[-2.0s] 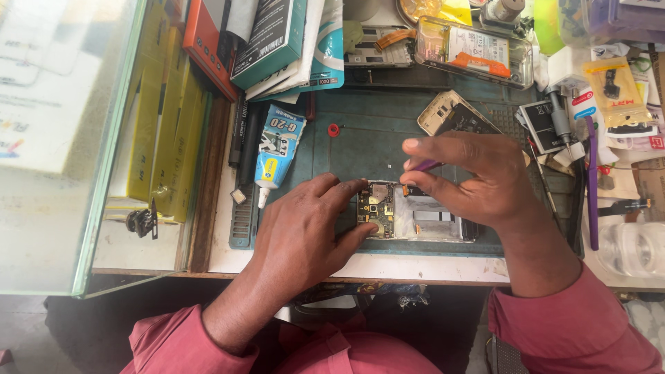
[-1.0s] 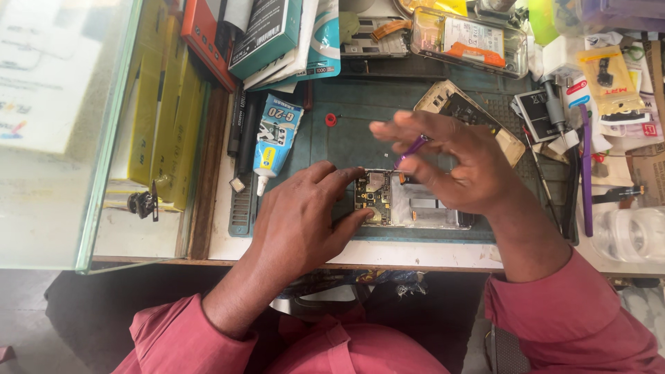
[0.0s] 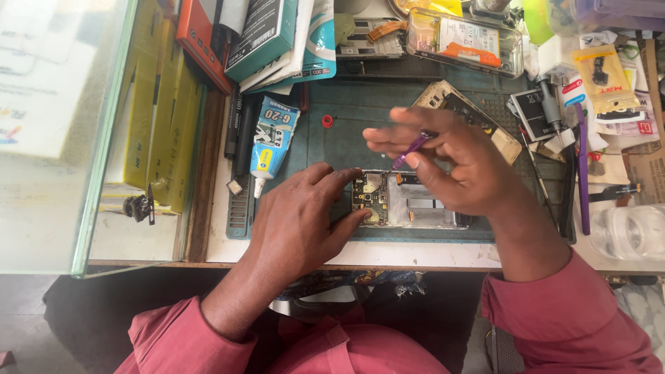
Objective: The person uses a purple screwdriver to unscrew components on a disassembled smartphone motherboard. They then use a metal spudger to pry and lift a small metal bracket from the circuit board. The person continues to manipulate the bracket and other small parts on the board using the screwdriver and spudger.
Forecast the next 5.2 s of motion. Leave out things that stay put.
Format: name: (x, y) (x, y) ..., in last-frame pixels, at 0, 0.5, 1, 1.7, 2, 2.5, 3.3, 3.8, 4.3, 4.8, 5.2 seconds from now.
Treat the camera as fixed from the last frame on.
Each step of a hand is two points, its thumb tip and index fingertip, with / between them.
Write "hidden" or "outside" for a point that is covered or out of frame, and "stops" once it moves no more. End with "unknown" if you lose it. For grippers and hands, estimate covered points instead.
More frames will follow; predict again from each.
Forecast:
purple screwdriver: (412, 149) (416, 147) (410, 154) (413, 147) (413, 146) (416, 146) (412, 146) (413, 144) (413, 138) (426, 134) (416, 137)
right hand: (406, 158)/(399, 111) (401, 162)/(401, 106) (408, 166)/(396, 127) (393, 170)/(394, 111) (402, 168)/(403, 114) (406, 158)/(403, 94) (393, 164)/(392, 104) (408, 157)/(400, 104) (407, 153)/(408, 88) (420, 146)/(424, 88) (411, 151)/(407, 98)

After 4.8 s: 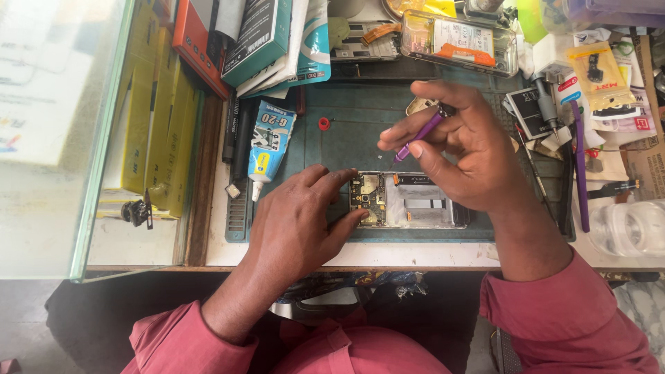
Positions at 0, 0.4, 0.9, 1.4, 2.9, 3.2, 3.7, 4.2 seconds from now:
purple screwdriver: (421, 134) (411, 137) (412, 137) (411, 137) (442, 152) (445, 162) (444, 159) (424, 124)
right hand: (416, 146)/(417, 88) (407, 151)/(401, 99) (408, 149)/(404, 98) (408, 150)/(401, 100) (441, 173)/(424, 111) (446, 176)/(425, 133) (444, 173)/(423, 126) (413, 140)/(429, 70)

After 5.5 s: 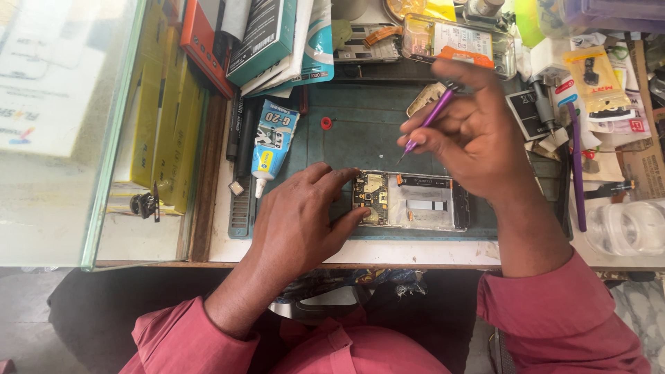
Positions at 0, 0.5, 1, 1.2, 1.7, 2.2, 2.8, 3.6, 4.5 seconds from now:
purple screwdriver: (430, 118) (621, 90) (641, 140) (592, 149) (545, 149) (471, 168) (420, 171) (407, 174) (419, 169)
left hand: (365, 213)/(353, 171) (363, 215)/(353, 173) (364, 215)/(354, 171) (362, 215)/(354, 172) (366, 215)/(357, 175) (365, 212)/(354, 171) (362, 214)/(352, 172) (363, 214)/(351, 172) (348, 197)/(350, 174)
right hand: (418, 135)/(439, 69) (589, 94)/(612, 78) (625, 136)/(634, 133) (568, 148)/(607, 129) (512, 155)/(609, 110) (450, 176)/(514, 128) (403, 178)/(434, 142) (394, 183)/(404, 150) (400, 174)/(429, 122)

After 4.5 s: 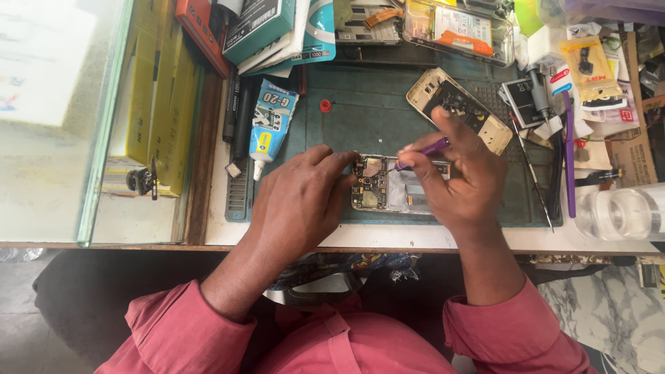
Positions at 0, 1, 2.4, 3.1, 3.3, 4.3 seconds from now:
right hand: (404, 158)/(437, 104) (404, 162)/(435, 110) (411, 168)/(441, 114) (405, 166)/(441, 114) (407, 167)/(439, 117) (412, 166)/(455, 109)

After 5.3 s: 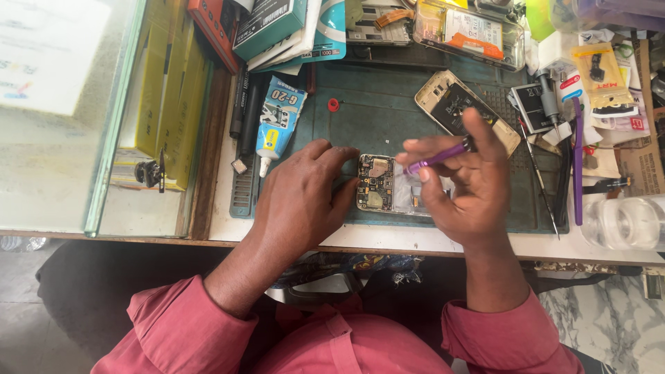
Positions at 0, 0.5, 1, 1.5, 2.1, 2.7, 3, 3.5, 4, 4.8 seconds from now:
purple screwdriver: (436, 158) (425, 177) (418, 183) (417, 199) (431, 194) (430, 194) (428, 194) (422, 188) (426, 196) (424, 188)
right hand: (424, 171)/(471, 117) (411, 191)/(443, 131) (406, 195)/(432, 145) (416, 207)/(432, 176) (413, 202)/(435, 160) (408, 204)/(431, 164) (409, 204)/(436, 162) (415, 197)/(432, 155) (403, 207)/(432, 162) (408, 197)/(430, 154)

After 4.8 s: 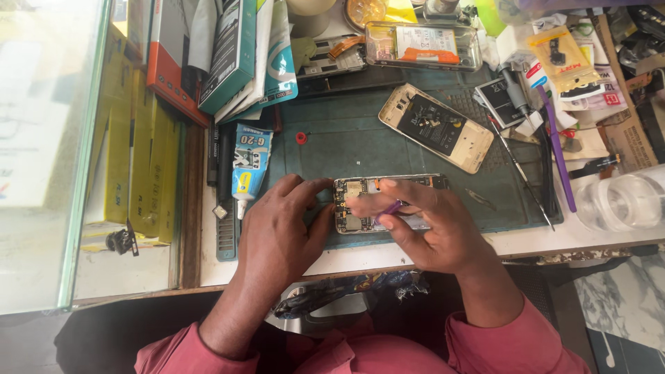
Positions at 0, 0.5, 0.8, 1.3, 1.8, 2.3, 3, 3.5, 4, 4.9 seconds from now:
purple screwdriver: (391, 210) (392, 211) (395, 211) (389, 211) (393, 209) (396, 212) (393, 212) (447, 186) (513, 155) (506, 184)
right hand: (381, 219)/(385, 180) (377, 223)/(385, 177) (380, 221)/(386, 180) (387, 223)/(399, 174) (393, 219)/(404, 175) (382, 225)/(393, 177) (395, 218)/(401, 171) (440, 193)/(481, 142) (506, 164)/(530, 153) (567, 200)/(578, 184)

